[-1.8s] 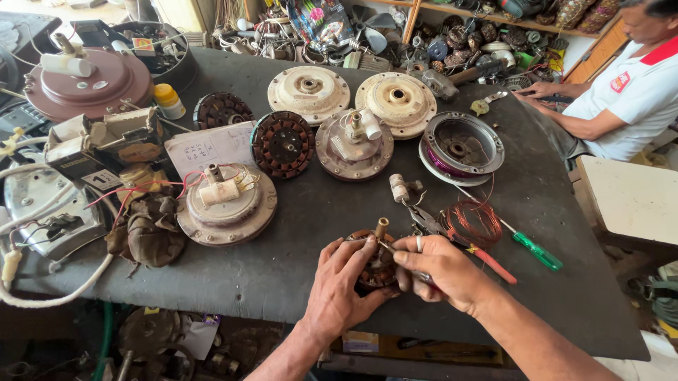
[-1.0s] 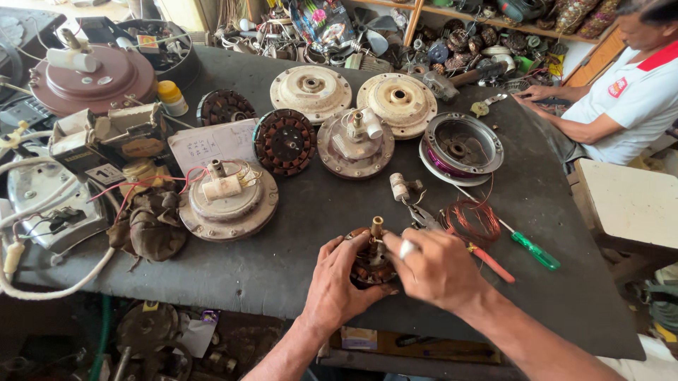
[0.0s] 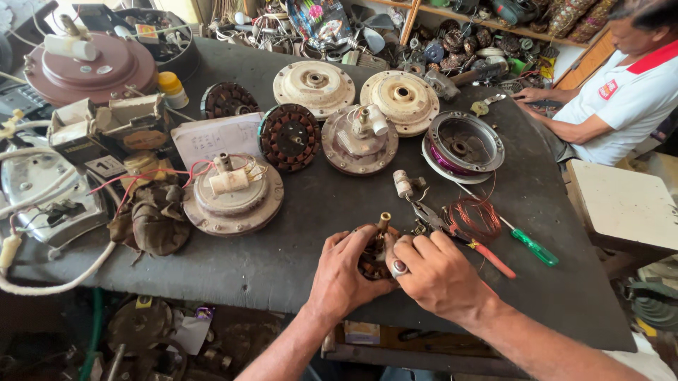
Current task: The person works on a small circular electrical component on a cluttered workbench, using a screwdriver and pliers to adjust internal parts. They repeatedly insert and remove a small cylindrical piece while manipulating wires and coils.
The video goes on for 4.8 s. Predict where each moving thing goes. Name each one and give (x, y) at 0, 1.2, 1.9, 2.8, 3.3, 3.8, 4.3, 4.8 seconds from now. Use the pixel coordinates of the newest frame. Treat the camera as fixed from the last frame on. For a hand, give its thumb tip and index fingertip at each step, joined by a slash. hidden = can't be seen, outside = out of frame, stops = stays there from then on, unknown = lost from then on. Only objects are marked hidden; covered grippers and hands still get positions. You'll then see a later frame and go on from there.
small round motor stator with copper coils and brass shaft: (374, 257) (380, 258) (385, 258) stops
small screwdriver with red and yellowish handle: hidden hidden hidden (437, 280) (410, 276) (409, 276) (417, 289) (434, 251)
left hand: (394, 283)/(377, 226) (388, 271)/(384, 225) (394, 282)/(383, 239) (392, 267)/(391, 251) (392, 263)/(386, 250) (390, 264)/(385, 249) (390, 263)/(386, 254) (410, 263)/(391, 252)
right hand: (398, 263)/(397, 248) (394, 272)/(399, 258) (404, 260)/(399, 249) (444, 288)/(438, 268) (414, 287)/(412, 267) (413, 278)/(409, 269) (419, 276)/(406, 275) (430, 261)/(431, 248)

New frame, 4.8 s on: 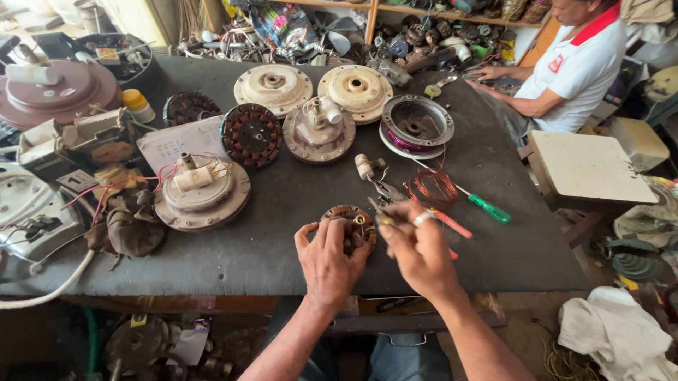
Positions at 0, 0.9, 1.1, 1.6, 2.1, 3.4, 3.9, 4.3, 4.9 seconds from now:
small round motor stator with copper coils and brass shaft: (347, 232) (347, 231) (347, 229) (350, 232) (352, 236) (337, 235) (333, 235) (330, 237) (339, 233)
small screwdriver with red and yellowish handle: (389, 222) (366, 213) (368, 214) (368, 218) (372, 216) (436, 201) stops
left hand: (369, 235)/(350, 227) (356, 237)/(348, 221) (359, 238)/(348, 218) (359, 247)/(353, 229) (354, 245)/(355, 229) (342, 265)/(320, 235) (330, 249)/(321, 241) (334, 250)/(327, 244) (337, 246)/(331, 236)
right hand: (383, 230)/(384, 218) (361, 217)/(358, 204) (360, 216)/(358, 203) (363, 221)/(363, 205) (364, 221)/(364, 205) (353, 235)/(354, 230) (352, 239)/(358, 233) (346, 241)/(344, 234) (352, 231)/(345, 224)

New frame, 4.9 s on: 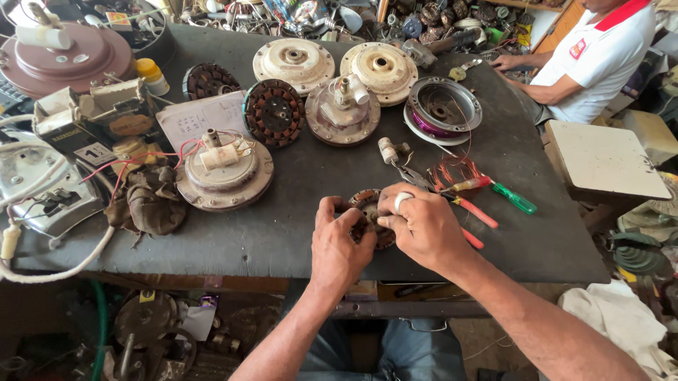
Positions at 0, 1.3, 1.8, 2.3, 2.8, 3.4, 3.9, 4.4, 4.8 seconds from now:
left hand: (368, 232)/(361, 221) (365, 228)/(361, 213) (370, 228)/(369, 209) (367, 225)/(370, 206) (364, 231)/(358, 222) (363, 231)/(364, 212) (353, 231)/(360, 216) (357, 223)/(358, 215) (357, 234)/(362, 216)
right hand: (388, 216)/(380, 208) (399, 229)/(395, 215) (394, 229)/(390, 215) (389, 225)/(391, 220) (392, 229)/(394, 223) (389, 225)/(393, 220) (391, 229)/(384, 218) (386, 226)/(395, 225) (386, 230)/(386, 222)

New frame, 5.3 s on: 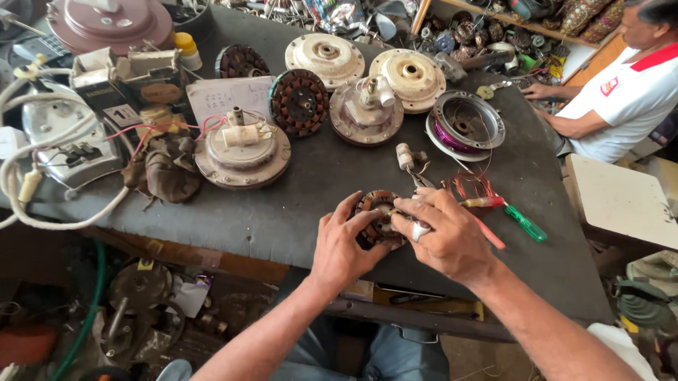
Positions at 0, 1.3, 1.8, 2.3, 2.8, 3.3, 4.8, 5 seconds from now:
small round motor stator with copper coils and brass shaft: (379, 220) (387, 220) (389, 220) (385, 219) (387, 221) (384, 217) (391, 215) (391, 213)
left hand: (389, 246)/(379, 212) (385, 247)/(376, 212) (387, 247)/(379, 212) (387, 249)/(384, 215) (389, 248)/(385, 218) (385, 245)/(367, 192) (387, 215)/(379, 218) (387, 216)/(383, 226)
right hand: (409, 233)/(393, 216) (407, 223)/(413, 224) (410, 227)/(403, 218) (403, 233)/(397, 214) (415, 229)/(403, 215) (406, 232)/(403, 224) (397, 209)/(393, 203) (399, 208)/(393, 202)

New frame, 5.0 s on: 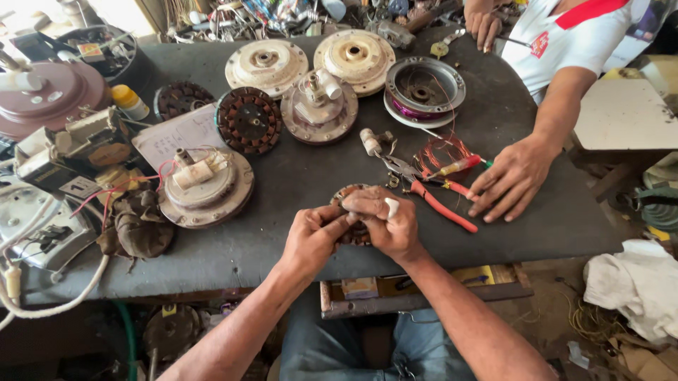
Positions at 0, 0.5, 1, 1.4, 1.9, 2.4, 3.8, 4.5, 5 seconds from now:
left hand: (355, 217)/(356, 227) (341, 228)/(345, 213) (349, 240)/(362, 226) (334, 227)/(343, 219) (338, 236)/(342, 232) (339, 242)/(353, 227) (350, 239)/(351, 226) (351, 236)/(345, 231) (347, 239)/(349, 224)
right hand: (361, 209)/(352, 206) (368, 228)/(360, 201) (367, 240)/(370, 234) (370, 236)/(371, 229) (376, 233)/(377, 226) (377, 242)/(376, 238) (367, 217)/(357, 209) (369, 216)/(355, 210) (367, 229)/(354, 207)

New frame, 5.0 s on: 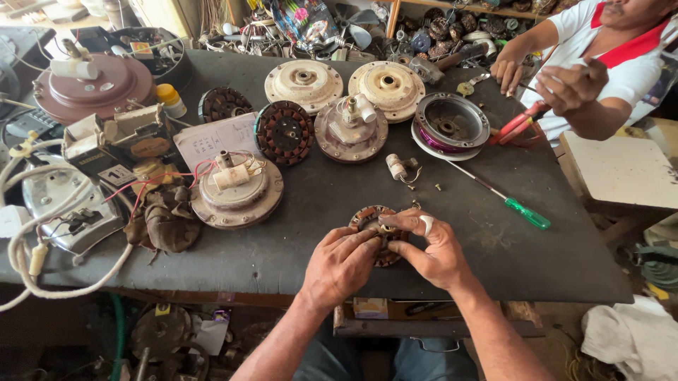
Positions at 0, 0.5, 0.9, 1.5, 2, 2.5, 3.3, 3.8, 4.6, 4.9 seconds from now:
small round motor stator with copper coils and brass shaft: (377, 235) (381, 237) (383, 239) (383, 237) (381, 236) (383, 235) (379, 223) (376, 223) (384, 223) (392, 228)
left hand: (373, 253)/(378, 239) (362, 259)/(376, 242) (363, 259)/(374, 245) (371, 254)/(379, 242) (380, 243)/(378, 244) (382, 241)/(379, 232) (392, 245)/(385, 230) (383, 239)/(368, 237) (389, 250)/(379, 238) (390, 241)/(391, 218)
right hand: (393, 246)/(384, 223) (390, 241)/(384, 220) (387, 242)/(384, 222) (393, 240)/(383, 221) (409, 249)/(386, 221) (409, 255)/(388, 219) (412, 261)/(387, 213) (405, 259)/(383, 222) (413, 254)/(389, 208) (503, 145)/(491, 150)

